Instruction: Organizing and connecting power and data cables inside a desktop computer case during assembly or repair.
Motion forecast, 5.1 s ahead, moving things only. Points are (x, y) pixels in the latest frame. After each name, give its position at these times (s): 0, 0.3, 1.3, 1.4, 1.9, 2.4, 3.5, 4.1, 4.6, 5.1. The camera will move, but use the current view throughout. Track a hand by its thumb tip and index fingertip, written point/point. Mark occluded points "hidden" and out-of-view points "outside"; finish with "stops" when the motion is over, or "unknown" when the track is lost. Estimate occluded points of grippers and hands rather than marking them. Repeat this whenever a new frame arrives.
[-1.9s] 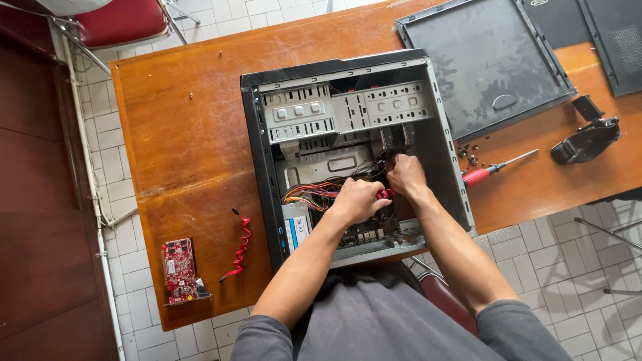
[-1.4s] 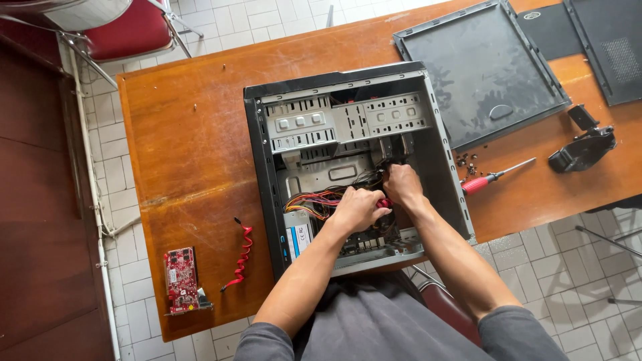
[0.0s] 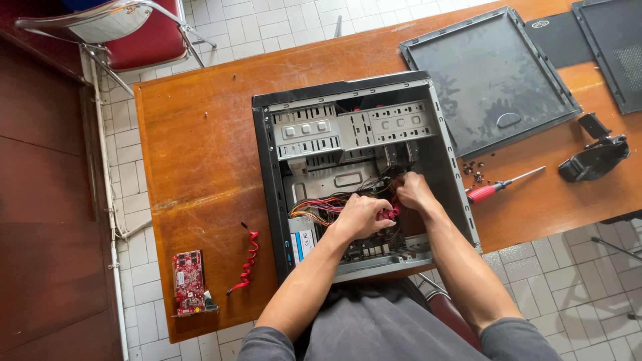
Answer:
red coiled SATA cable: (250, 261) (250, 261) (250, 261) (250, 261) (250, 261) (250, 261) (244, 210) (309, 200) (324, 187) (328, 182)
left hand: (391, 224)/(391, 210) (391, 223)/(390, 210) (390, 222)/(390, 209) (390, 222)/(390, 209) (390, 223)/(390, 209) (391, 216)/(388, 198) (252, 194)/(252, 191) (292, 151)/(312, 157) (317, 140)/(334, 152) (344, 151)/(339, 154)

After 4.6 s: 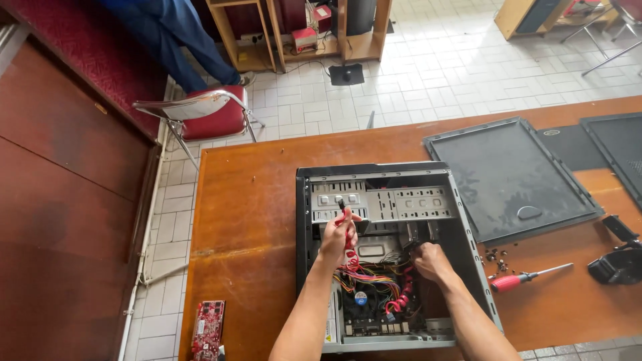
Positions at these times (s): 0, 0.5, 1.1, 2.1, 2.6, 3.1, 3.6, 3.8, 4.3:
red coiled SATA cable: (350, 251) (354, 246) (360, 233) (368, 234) (372, 234) (371, 233) (379, 247) (384, 251) (398, 249)
left hand: (348, 209)/(361, 221) (370, 221)/(366, 223) (374, 227)/(369, 230) (380, 231)/(374, 233) (384, 232)/(377, 233) (386, 231)/(378, 229) (398, 248)/(393, 243) (391, 258)/(388, 249) (388, 262)/(381, 243)
right hand: (413, 255)/(414, 260) (414, 254)/(417, 259) (411, 253)/(415, 261) (411, 253)/(414, 260) (412, 255)/(415, 262) (411, 252)/(414, 259) (395, 238)/(393, 230) (388, 246)/(390, 239) (429, 226)/(432, 225)

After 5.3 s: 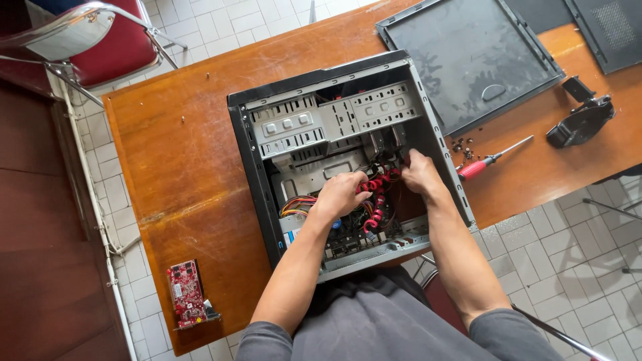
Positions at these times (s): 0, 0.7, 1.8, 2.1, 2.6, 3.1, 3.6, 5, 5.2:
red coiled SATA cable: (376, 183) (369, 177) (377, 178) (376, 178) (376, 178) (376, 177) (376, 175) stops
left hand: (367, 194)/(365, 184) (365, 190)/(361, 180) (366, 193)/(361, 181) (365, 192)/(361, 180) (365, 192)/(361, 180) (365, 191)/(361, 180) (365, 180)/(363, 169) stops
right hand: (402, 167)/(407, 165) (386, 163)/(386, 160) (405, 163)/(406, 162) (403, 163)/(405, 162) (402, 164)/(403, 164) (403, 164)/(404, 164) (402, 171)/(409, 170) (393, 143)/(397, 139) (396, 143)/(394, 137)

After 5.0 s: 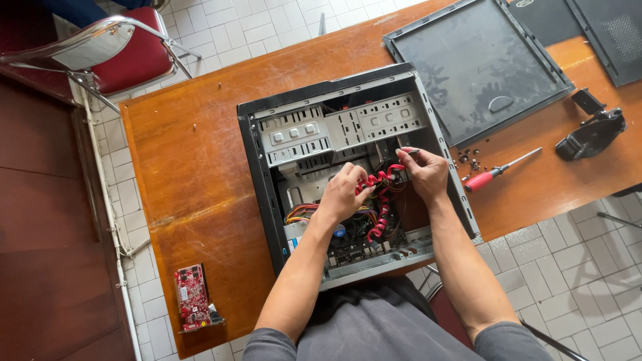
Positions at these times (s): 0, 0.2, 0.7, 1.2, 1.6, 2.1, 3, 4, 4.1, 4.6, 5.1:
red coiled SATA cable: (377, 178) (379, 180) (385, 184) (386, 193) stops
left hand: (371, 192)/(365, 181) (370, 193)/(365, 181) (375, 196)/(374, 183) stops
right hand: (395, 153)/(400, 149) (399, 153)/(397, 147) (408, 158)/(413, 161) (410, 176)/(412, 180) (408, 176)/(411, 177) (407, 172)/(411, 175) (406, 172)/(410, 177) (408, 170)/(411, 169) stops

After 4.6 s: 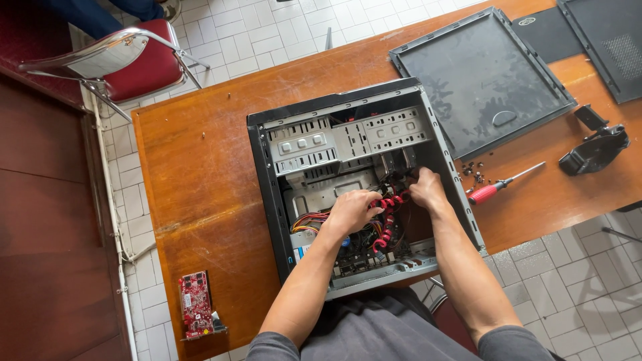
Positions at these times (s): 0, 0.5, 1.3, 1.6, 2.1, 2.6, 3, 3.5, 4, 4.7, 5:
right hand: (412, 182)/(413, 181) (412, 181)/(414, 181) (407, 177)/(410, 176) (411, 180)/(414, 177) (417, 182)/(415, 178) (420, 189)/(416, 184) (414, 184)/(416, 185) (421, 187)/(421, 188) (420, 186)/(423, 187) (420, 192)/(423, 190) (414, 186)/(419, 191)

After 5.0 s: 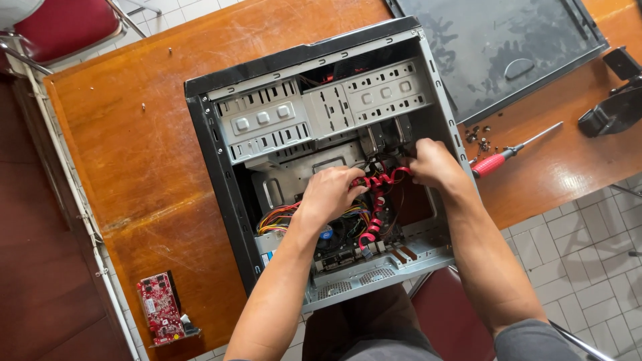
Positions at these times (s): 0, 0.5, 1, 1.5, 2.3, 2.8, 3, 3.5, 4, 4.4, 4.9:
red coiled SATA cable: (379, 180) (369, 164) (372, 166) (378, 180) stops
left hand: (361, 189)/(363, 178) (354, 183)/(352, 170) (353, 180)/(352, 171) (357, 190)/(358, 180) (358, 189)/(359, 178) (359, 190)/(358, 177) (358, 190)/(358, 177) (358, 191)/(357, 177) (357, 190)/(357, 177) (356, 194)/(353, 178) (353, 194)/(349, 176)
right hand: (406, 165)/(413, 171) (398, 151)/(411, 151) (404, 148)/(397, 147) (412, 167)/(419, 172) (409, 162)/(415, 165) (406, 160)/(415, 167) (407, 160)/(415, 166) (415, 164)/(419, 170) (417, 166)/(419, 171) (415, 164)/(418, 168) (411, 167)/(419, 174)

